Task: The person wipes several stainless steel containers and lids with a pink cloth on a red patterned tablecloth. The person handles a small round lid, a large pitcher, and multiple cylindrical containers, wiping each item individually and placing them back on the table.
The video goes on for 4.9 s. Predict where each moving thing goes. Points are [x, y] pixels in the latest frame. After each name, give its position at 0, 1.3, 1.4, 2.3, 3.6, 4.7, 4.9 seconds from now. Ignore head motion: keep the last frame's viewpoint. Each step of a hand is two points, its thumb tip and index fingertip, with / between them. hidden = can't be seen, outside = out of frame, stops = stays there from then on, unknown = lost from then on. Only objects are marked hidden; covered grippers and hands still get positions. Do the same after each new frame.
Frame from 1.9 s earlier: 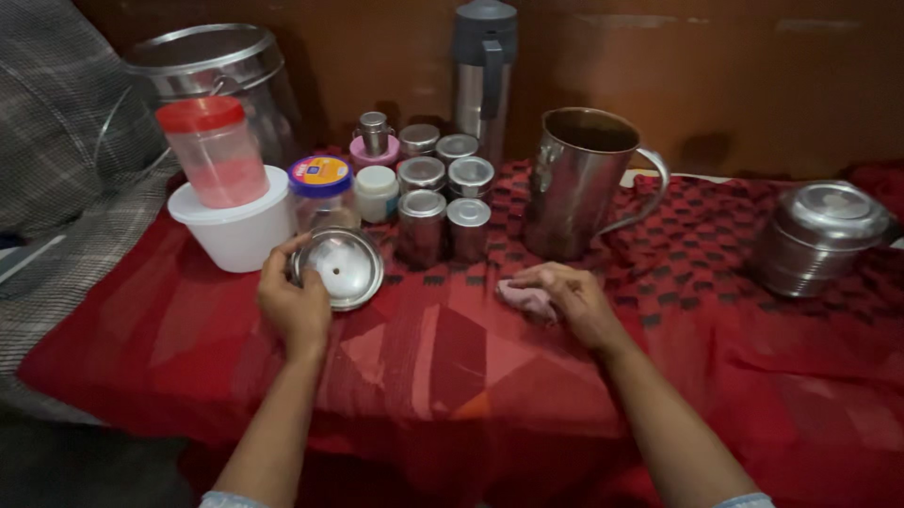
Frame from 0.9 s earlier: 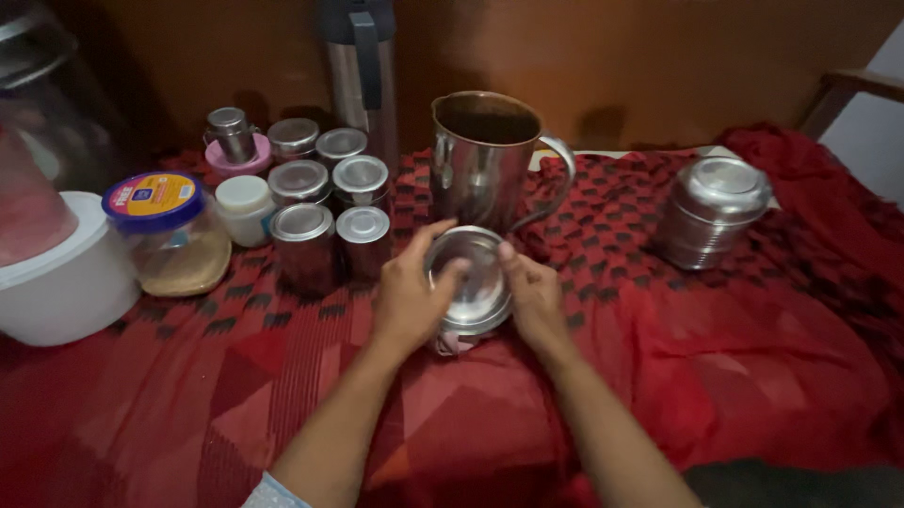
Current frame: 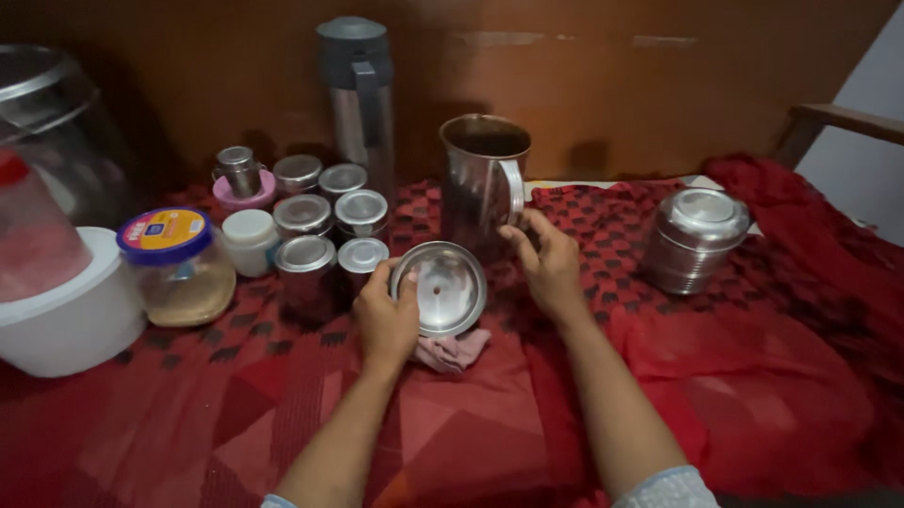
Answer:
small round steel lid: [439, 289] [479, 283] [479, 285] [489, 291] [478, 295] stops
pink cloth: [452, 350] [452, 350] [452, 350] [507, 301] [460, 265] [447, 265] [395, 231]
left hand: [410, 275]/[404, 265] [432, 304]/[423, 270] [431, 318]/[428, 290] [505, 307]/[510, 292] [459, 283]/[459, 266] [458, 279]/[454, 264] [415, 246]/[394, 245]
right hand: [507, 229]/[515, 234] [521, 260]/[498, 272] [520, 260]/[497, 272] [538, 256]/[512, 281] [506, 247]/[467, 263] stops

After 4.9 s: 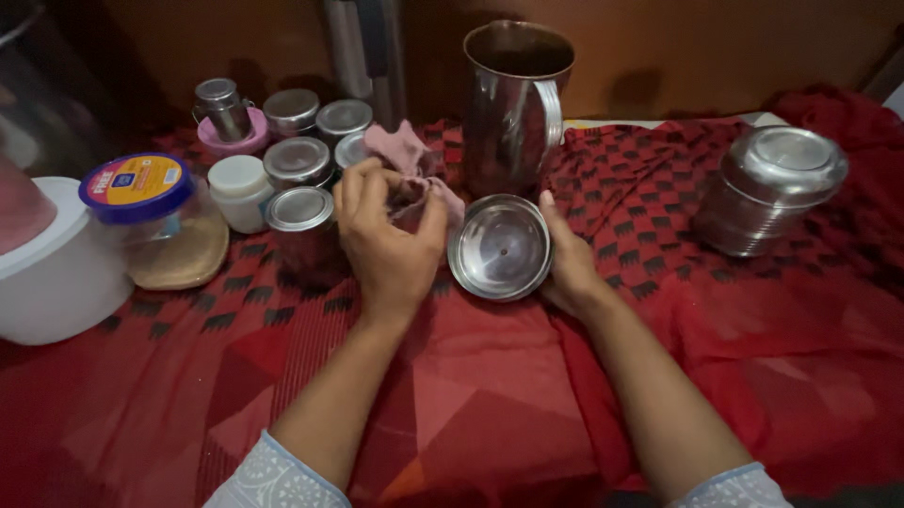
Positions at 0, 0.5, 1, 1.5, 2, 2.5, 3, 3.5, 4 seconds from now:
small round steel lid: [500, 247] [506, 272] [493, 264] [500, 271] [491, 252] [497, 251] [516, 260] [494, 260] [508, 263]
pink cloth: [408, 172] [506, 195] [458, 235] [498, 231] [461, 217] [483, 197] [503, 181] [462, 228] [512, 196]
left hand: [434, 193]/[410, 191] [499, 239]/[520, 203] [460, 243]/[449, 221] [491, 237]/[499, 211] [469, 225]/[463, 198] [469, 225]/[478, 189] [501, 244]/[515, 216] [467, 223]/[447, 209] [514, 228]/[522, 208]
right hand: [548, 197]/[501, 213] [537, 218]/[499, 212] [485, 264]/[484, 216] [484, 277]/[480, 233] [482, 291]/[488, 203] [493, 267]/[502, 210] [502, 276]/[491, 216] [506, 270]/[492, 227] [511, 266]/[500, 231]

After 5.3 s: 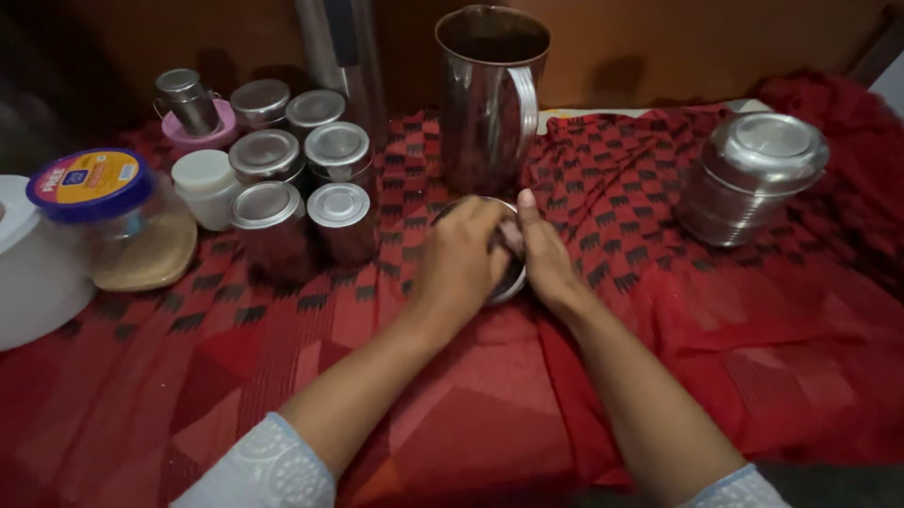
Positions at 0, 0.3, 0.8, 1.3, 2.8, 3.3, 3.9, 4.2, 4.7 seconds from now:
small round steel lid: [494, 254] [479, 248] [481, 241] [485, 249] [479, 248] [481, 259] [470, 241] [490, 241] [497, 233]
pink cloth: [508, 234] [464, 261] [477, 245] hidden [470, 243] [465, 226] [493, 277] [513, 282] [415, 192]
left hand: [501, 244]/[506, 223] [451, 273]/[465, 268] [453, 238]/[470, 231] [478, 222]/[481, 214] [460, 254]/[471, 227] [466, 252]/[476, 225] [492, 275]/[473, 282] [503, 308]/[502, 273] [443, 223]/[418, 180]
right hand: [530, 195]/[490, 231] [521, 195]/[498, 243] [513, 193]/[500, 221] [500, 199]/[487, 213] [498, 205]/[484, 223] [511, 206]/[483, 233] [525, 199]/[495, 241] [563, 180]/[504, 216] [467, 249]/[523, 221]

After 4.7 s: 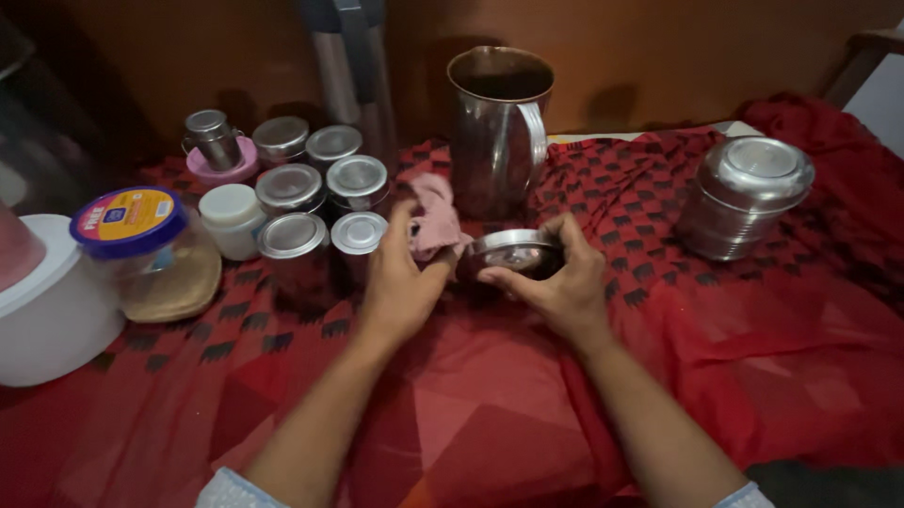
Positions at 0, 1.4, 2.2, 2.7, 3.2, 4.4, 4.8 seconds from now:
small round steel lid: [514, 254] [502, 263] [496, 259] [499, 258] [502, 257] [528, 256] [519, 259]
pink cloth: [434, 217] [446, 267] [435, 319] [414, 318] [446, 331] [506, 259] [408, 314]
left hand: [462, 246]/[435, 206] [448, 237]/[431, 239] [455, 253]/[449, 236] [535, 263]/[533, 257] [463, 247]/[464, 236] [514, 254]/[514, 234] [514, 224]/[505, 228]
right hand: [486, 271]/[538, 242] [476, 279]/[526, 268] [475, 274]/[519, 269] [501, 265]/[508, 249] [482, 267]/[519, 264] [510, 278]/[511, 246] [504, 280]/[502, 273]

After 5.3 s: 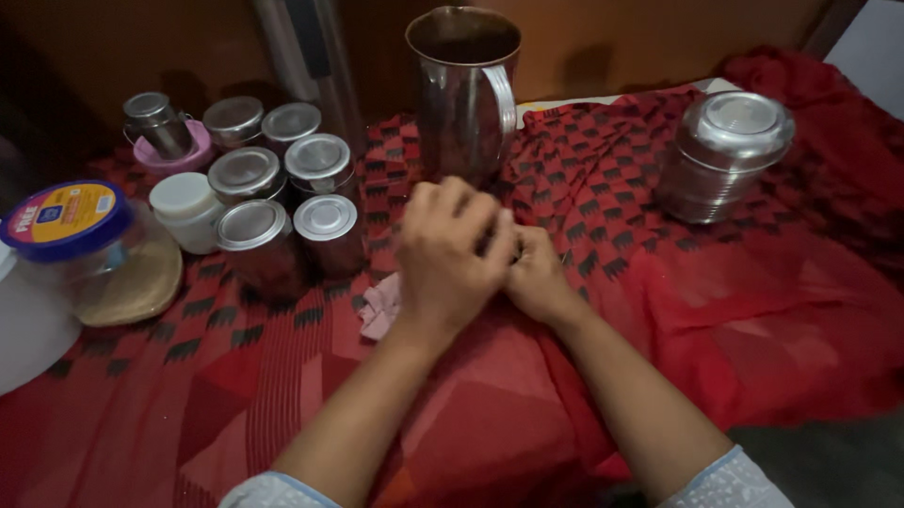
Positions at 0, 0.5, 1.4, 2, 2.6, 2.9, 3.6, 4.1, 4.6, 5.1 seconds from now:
small round steel lid: [514, 250] [477, 235] [494, 219] [488, 222] [481, 226] [478, 227] [471, 231] [465, 234] [424, 184] [457, 220]
pink cloth: [381, 303] [369, 304] [381, 294] [414, 251] [429, 295] [377, 301] [379, 301] [414, 278] [464, 197] [418, 279]
left hand: [507, 217]/[491, 217] [443, 189]/[437, 202] [469, 199]/[465, 178] [521, 239]/[511, 227] [448, 197]/[442, 196] [515, 231]/[494, 230] [514, 244]/[494, 240] [405, 184]/[412, 203] [495, 241]/[483, 239] [423, 177]/[428, 187]
right hand: [479, 257]/[475, 251] [463, 261]/[463, 246] [491, 225]/[479, 217] [493, 258]/[474, 236] [480, 247]/[471, 235] [481, 252]/[473, 256] [501, 239]/[475, 259] [470, 261]/[460, 248] [476, 232]/[461, 222] [460, 243]/[482, 243]

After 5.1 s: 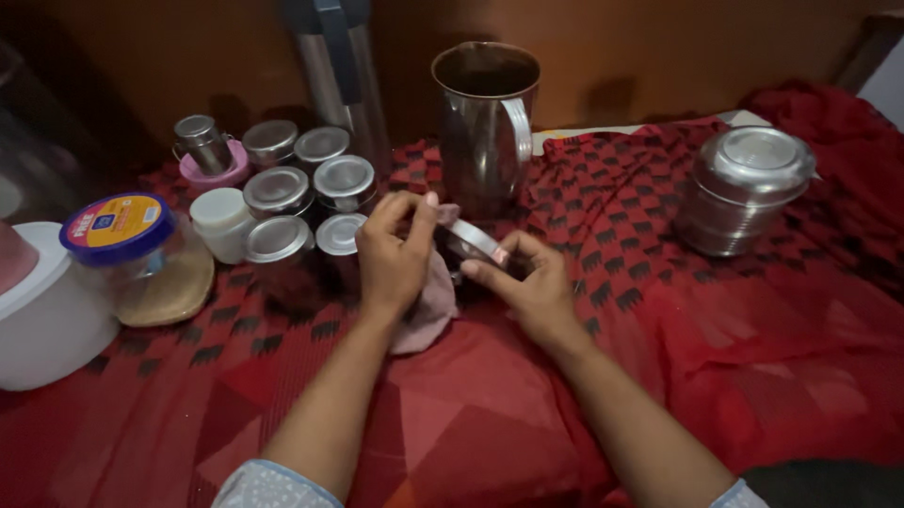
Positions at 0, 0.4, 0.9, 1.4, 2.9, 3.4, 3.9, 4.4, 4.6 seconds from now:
small round steel lid: [472, 246] [484, 245] [499, 245] [521, 243] [496, 257] [501, 263] [486, 256] [502, 253] [496, 248]
pink cloth: [431, 301] [429, 274] [485, 202] [430, 321] [466, 200] [461, 241] [443, 269] [443, 252] [456, 268]
left hand: [441, 203]/[445, 213] [529, 278]/[522, 273] [475, 230]/[486, 211] [519, 328]/[501, 278] [479, 238]/[472, 216] [535, 299]/[528, 230] [454, 232]/[437, 202] [464, 276]/[457, 231] [496, 297]/[498, 255]
right hand: [473, 267]/[495, 269] [507, 250]/[483, 247] [517, 239]/[502, 231] [574, 220]/[545, 213] [517, 275]/[497, 246] [503, 277]/[487, 259] [514, 286]/[500, 239] [546, 226]/[509, 221] [545, 224]/[503, 221]

